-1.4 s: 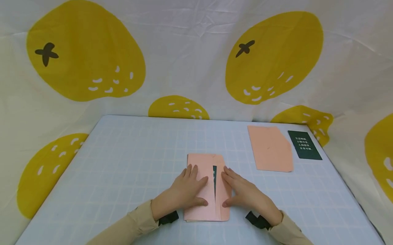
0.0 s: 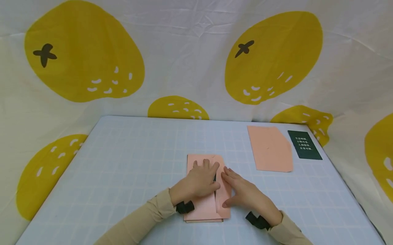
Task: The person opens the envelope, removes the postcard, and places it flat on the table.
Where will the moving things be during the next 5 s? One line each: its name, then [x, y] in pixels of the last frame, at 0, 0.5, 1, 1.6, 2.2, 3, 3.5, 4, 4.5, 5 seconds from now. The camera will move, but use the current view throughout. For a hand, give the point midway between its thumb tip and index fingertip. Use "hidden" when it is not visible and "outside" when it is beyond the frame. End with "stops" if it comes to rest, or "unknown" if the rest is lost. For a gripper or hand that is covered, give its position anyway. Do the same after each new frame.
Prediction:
green postcard with large white text: [216, 180] [216, 180] [216, 180] [215, 187] [215, 188] [218, 189] [221, 189] stops
left hand: [217, 176] [213, 182] [210, 178] [212, 181] [214, 183] [216, 185] stops

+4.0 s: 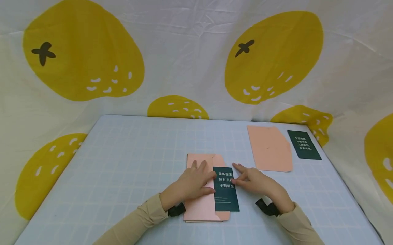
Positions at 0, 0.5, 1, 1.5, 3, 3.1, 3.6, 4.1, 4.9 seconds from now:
pink envelope: [206, 187] [206, 187] [206, 187] [205, 187] [205, 187] [206, 186] [207, 188] [211, 193] [229, 208]
green postcard with large white text: [224, 189] [224, 189] [224, 189] [224, 188] [237, 188] [238, 188] [246, 190] [254, 194] [287, 206]
left hand: [215, 186] [215, 186] [214, 187] [214, 187] [212, 187] [212, 188] [209, 196] [214, 202] [233, 220]
right hand: [232, 186] [235, 171] [233, 181] [233, 184] [247, 184] [248, 184] [257, 186] [265, 189] [296, 199]

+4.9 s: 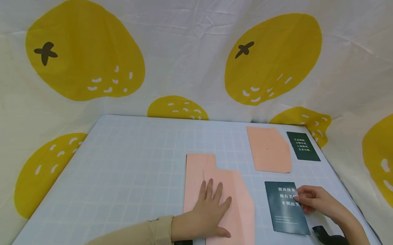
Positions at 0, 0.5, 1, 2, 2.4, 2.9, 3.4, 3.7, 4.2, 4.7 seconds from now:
pink envelope: [228, 208] [239, 211] [244, 211] [257, 212] [268, 213] [280, 213] [289, 213] [293, 213] stops
green postcard with large white text: [286, 206] [296, 207] [307, 209] [313, 205] [321, 206] [326, 204] [329, 201] [331, 201] stops
left hand: [232, 220] [243, 224] [248, 224] [269, 231] [281, 232] [293, 231] [302, 230] [308, 230] stops

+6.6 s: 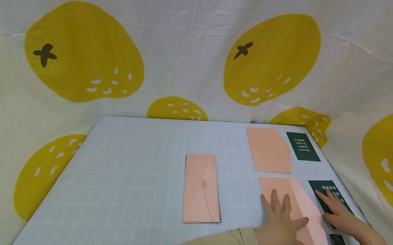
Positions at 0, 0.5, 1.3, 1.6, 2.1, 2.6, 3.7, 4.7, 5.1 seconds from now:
right hand: [322, 207] [317, 195] [267, 156] [262, 159] [263, 159] [263, 159] [214, 177] unknown

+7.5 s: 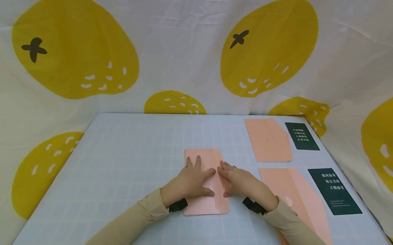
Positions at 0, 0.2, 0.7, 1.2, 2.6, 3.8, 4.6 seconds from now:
left hand: [213, 184] [216, 182] [219, 180] [217, 177] [211, 179] [211, 184] [212, 183]
right hand: [222, 184] [221, 183] [220, 182] [220, 182] [212, 180] [227, 181] [218, 183]

